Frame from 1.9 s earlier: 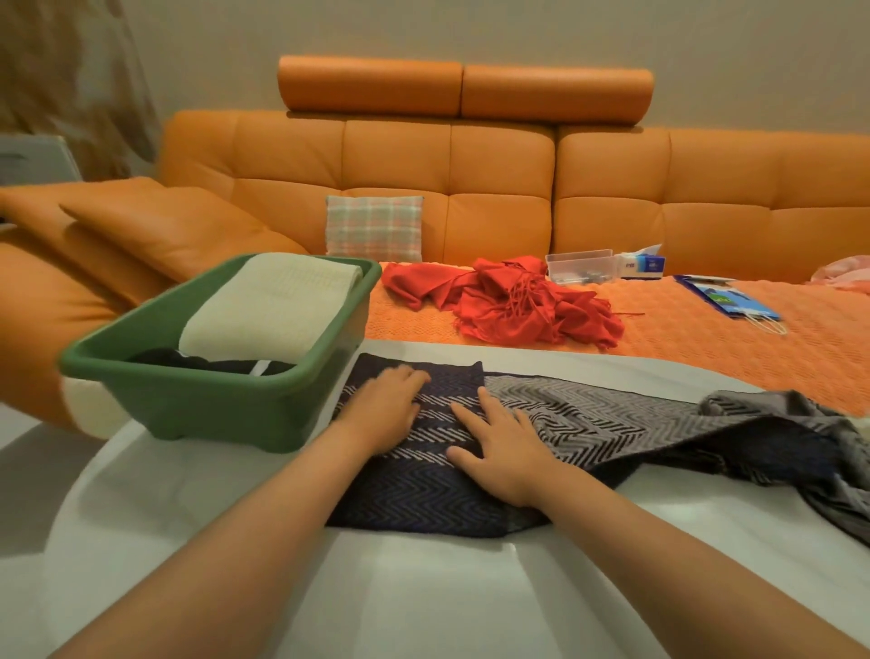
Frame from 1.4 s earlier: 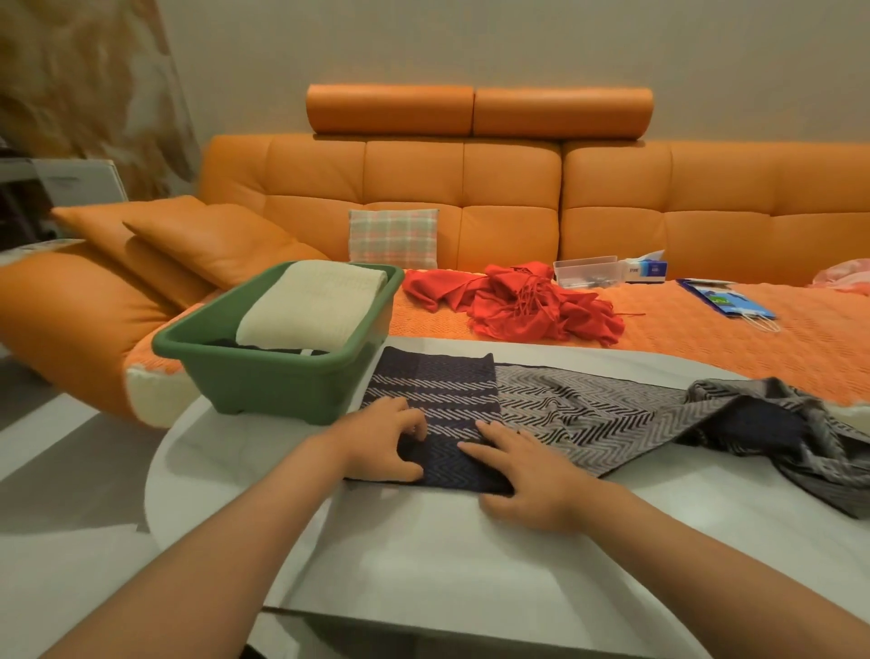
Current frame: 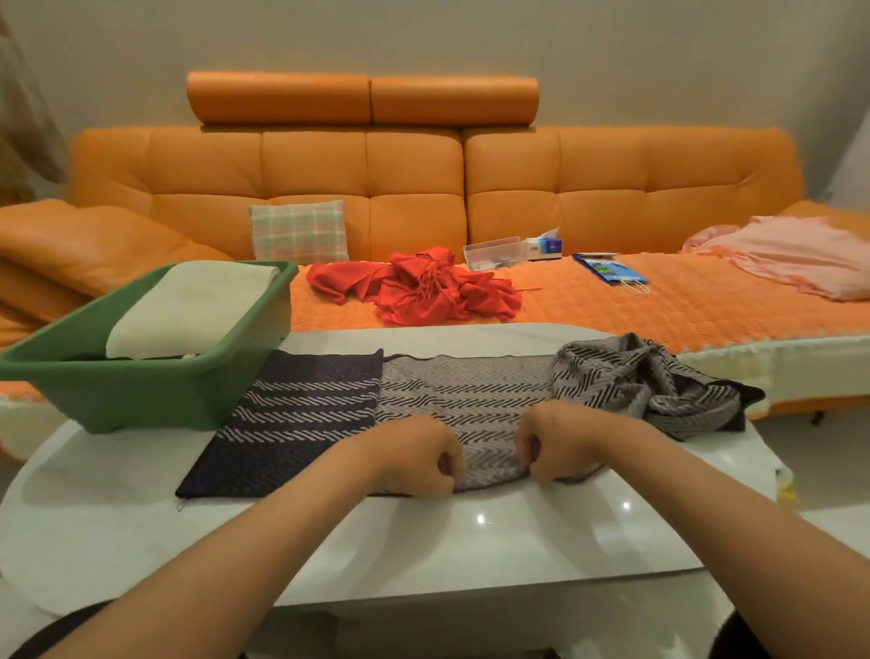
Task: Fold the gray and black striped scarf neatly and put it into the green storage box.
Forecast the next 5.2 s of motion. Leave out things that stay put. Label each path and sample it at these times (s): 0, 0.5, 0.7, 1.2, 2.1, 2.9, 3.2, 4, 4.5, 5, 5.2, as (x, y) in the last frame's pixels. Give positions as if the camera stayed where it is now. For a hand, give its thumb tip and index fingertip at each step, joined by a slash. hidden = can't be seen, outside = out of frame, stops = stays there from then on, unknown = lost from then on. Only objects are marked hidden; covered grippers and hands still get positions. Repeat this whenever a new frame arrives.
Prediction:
gray and black striped scarf: (478, 414) (481, 426) (479, 431) (464, 428) (453, 416) (517, 427) (504, 428) (518, 427) (518, 423) (489, 417) (452, 410)
left hand: (451, 475)/(454, 482) (453, 393)/(458, 379) (475, 392)/(467, 369) (443, 371)/(439, 349) (239, 431)/(237, 434) (480, 391)/(489, 399) (421, 387)/(430, 371) (444, 380)/(443, 356) (416, 354)/(399, 352) (380, 343)/(397, 323) (327, 361)/(336, 351)
right hand: (536, 466)/(527, 467) (518, 391)/(498, 378) (492, 385)/(493, 360) (483, 371)/(486, 350) (338, 454)/(347, 408) (502, 376)/(512, 361) (495, 393)/(489, 354) (515, 366)/(503, 345) (512, 349)/(496, 332) (467, 351)/(470, 343) (426, 349)/(430, 345)

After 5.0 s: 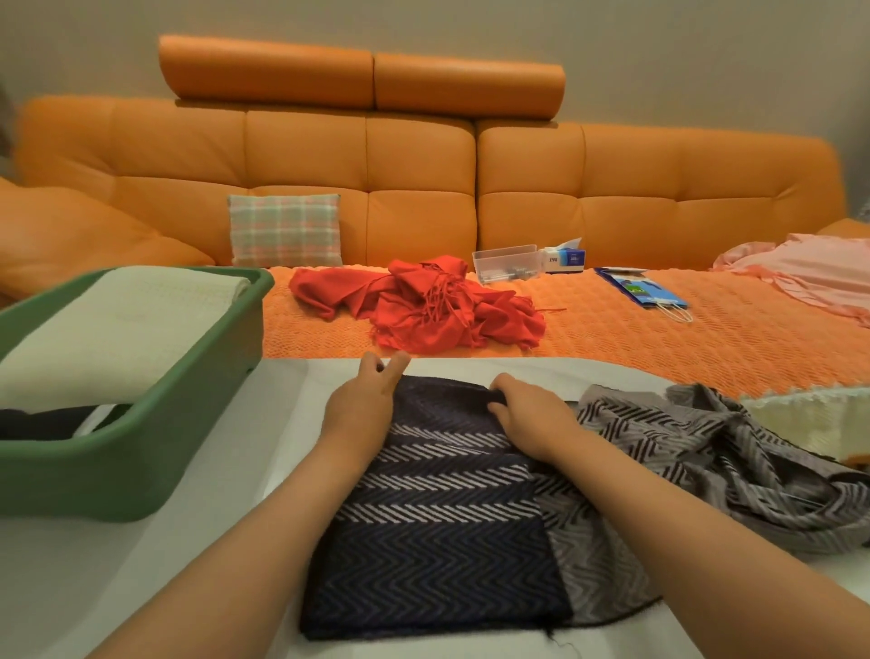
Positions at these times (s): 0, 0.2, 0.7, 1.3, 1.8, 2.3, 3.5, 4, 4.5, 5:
gray and black striped scarf: (517, 496) (466, 481) (431, 477) (483, 470) (482, 514) (495, 487) (472, 473) (487, 512) (473, 537) (499, 513)
left hand: (375, 389)/(398, 361) (304, 407)/(316, 394) (323, 404)/(319, 373) (248, 592)/(271, 560) (222, 652)/(217, 597) (530, 609)/(522, 566) (604, 539)/(579, 462) (603, 561)/(586, 494) (421, 507)/(430, 480) (171, 549)/(146, 537)
right hand: (489, 401)/(492, 389) (434, 396)/(439, 389) (386, 392)/(374, 379) (383, 560)/(359, 510) (322, 586)/(314, 562) (630, 571)/(609, 559) (582, 443)/(577, 408) (641, 621)/(610, 554) (501, 531)/(489, 497) (334, 582)/(337, 508)

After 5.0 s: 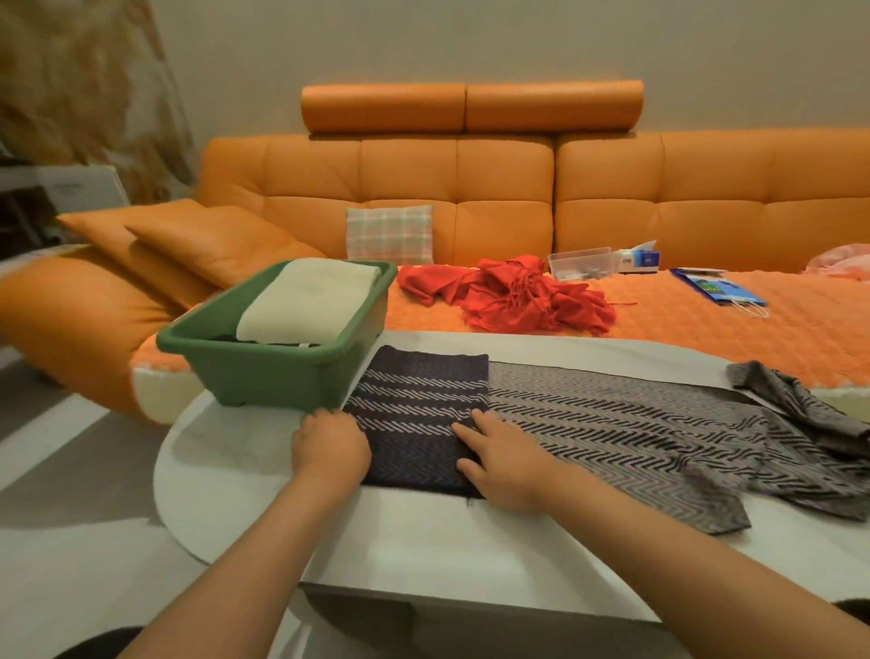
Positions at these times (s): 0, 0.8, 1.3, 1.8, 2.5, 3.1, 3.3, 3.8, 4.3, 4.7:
gray and black striped scarf: (571, 428) (624, 456) (625, 465) (620, 466) (635, 468) (618, 462) (618, 460) (558, 440) (496, 425) (546, 384)
left hand: (354, 427)/(336, 422) (557, 367)/(550, 375) (553, 434)/(563, 426) (550, 405)/(549, 416) (562, 395)/(557, 367) (513, 357)/(494, 356) (508, 351)/(507, 360) (452, 340)/(471, 324) (411, 347)/(416, 348) (437, 396)/(431, 381)
right hand: (456, 457)/(454, 418) (584, 355)/(573, 356) (623, 439)/(625, 401) (580, 409)/(583, 384) (591, 400)/(592, 372) (595, 367)/(591, 355) (587, 371)/(586, 368) (525, 356)/(536, 360) (467, 342)/(455, 331) (452, 400)/(445, 382)

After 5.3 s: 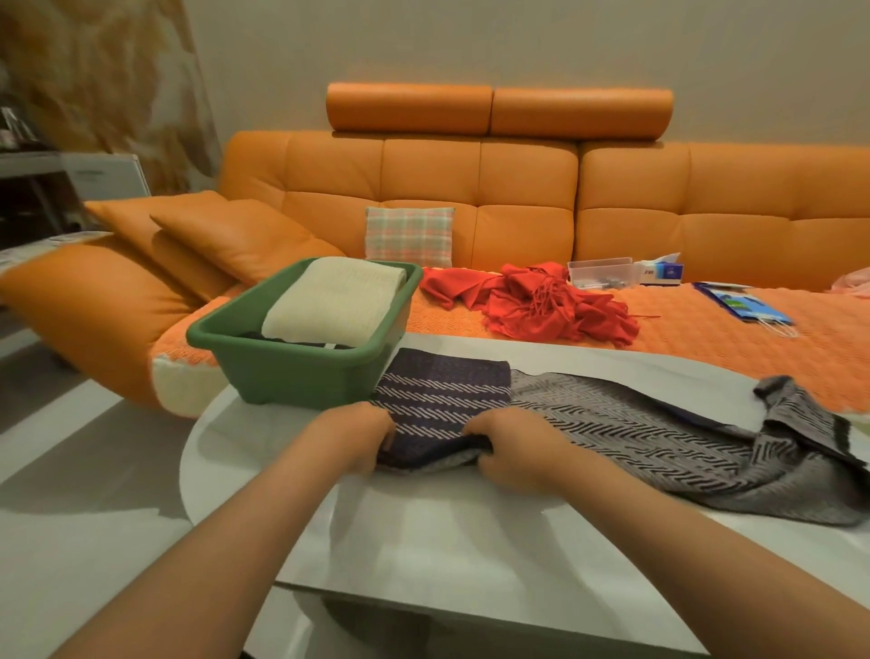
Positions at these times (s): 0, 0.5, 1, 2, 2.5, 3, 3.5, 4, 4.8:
gray and black striped scarf: (578, 428) (578, 427) (558, 405) (579, 441) (536, 429) (554, 455) (593, 449) (616, 444) (647, 473)
left hand: (363, 449)/(382, 450) (568, 489)/(567, 482) (578, 451)/(603, 451) (689, 488)/(698, 501) (634, 463)/(624, 419) (540, 418)/(554, 392) (395, 429)/(367, 421) (456, 374)/(449, 380) (564, 423)/(598, 437)
right hand: (483, 455)/(462, 446) (610, 490)/(616, 491) (698, 435)/(679, 441) (714, 503)/(735, 520) (647, 427)/(650, 399) (562, 425)/(556, 399) (480, 480)/(486, 429) (496, 454)/(501, 416) (637, 452)/(644, 403)

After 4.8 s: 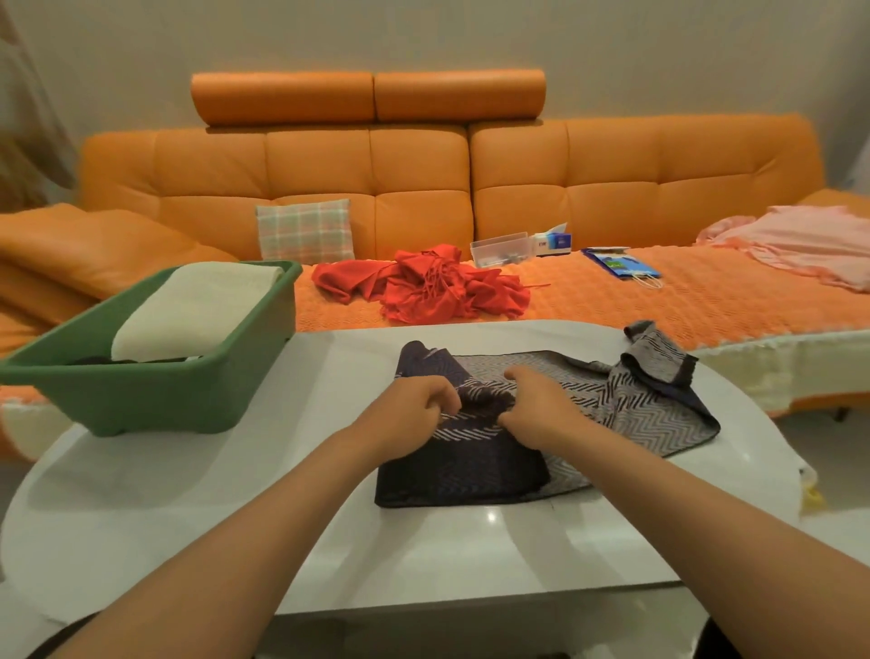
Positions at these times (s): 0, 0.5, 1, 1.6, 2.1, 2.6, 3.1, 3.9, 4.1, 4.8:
gray and black striped scarf: (510, 435) (516, 439) (529, 429) (523, 438) (501, 420) (422, 411) (424, 416) (421, 387) (416, 399) (415, 407)
left hand: (428, 401)/(458, 408) (465, 438)/(462, 412) (455, 394)/(454, 367) (443, 357)/(427, 352) (396, 347)/(403, 319) (308, 337)/(322, 328) (339, 373)/(331, 351) (256, 455)/(291, 446) (250, 498)/(271, 462) (503, 467)/(502, 456)
right hand: (502, 416)/(509, 368) (521, 416)/(520, 376) (562, 377)/(560, 385) (523, 361)/(509, 348) (488, 363)/(485, 352) (398, 343)/(386, 320) (379, 371)/(382, 346) (395, 436)/(362, 422) (349, 472)/(332, 445) (555, 402)/(544, 400)

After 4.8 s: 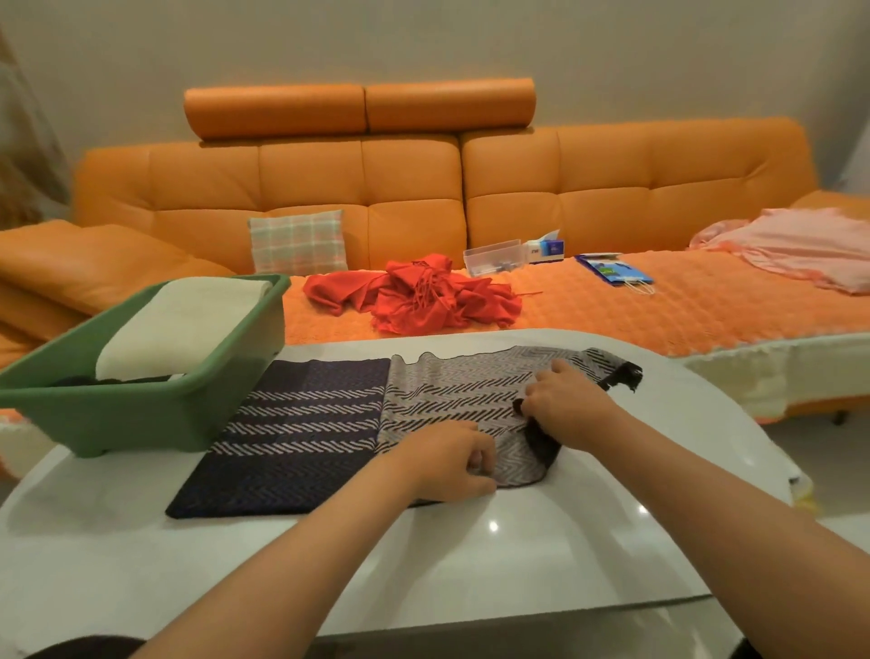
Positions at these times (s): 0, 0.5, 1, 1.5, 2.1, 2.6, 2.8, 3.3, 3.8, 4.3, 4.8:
gray and black striped scarf: (401, 421) (432, 430) (436, 434) (422, 433) (399, 441) (404, 453) (398, 453) (394, 438) (395, 443) (391, 445) (387, 443)
left hand: (490, 482)/(488, 471) (545, 456)/(548, 451) (670, 494)/(671, 431) (596, 400)/(592, 409) (396, 426)/(375, 442) (407, 432)/(407, 420) (396, 427)/(397, 423) (407, 463)/(378, 448) (410, 364)/(411, 362) (415, 358)/(416, 358) (401, 368)/(410, 349)
right hand: (543, 414)/(533, 412) (604, 441)/(658, 452) (650, 420)/(643, 399) (641, 370)/(635, 373) (448, 386)/(435, 371) (433, 438)/(442, 420) (424, 486)/(428, 436) (484, 471)/(479, 458) (510, 363)/(499, 355) (510, 356)/(511, 357) (514, 357)/(502, 341)

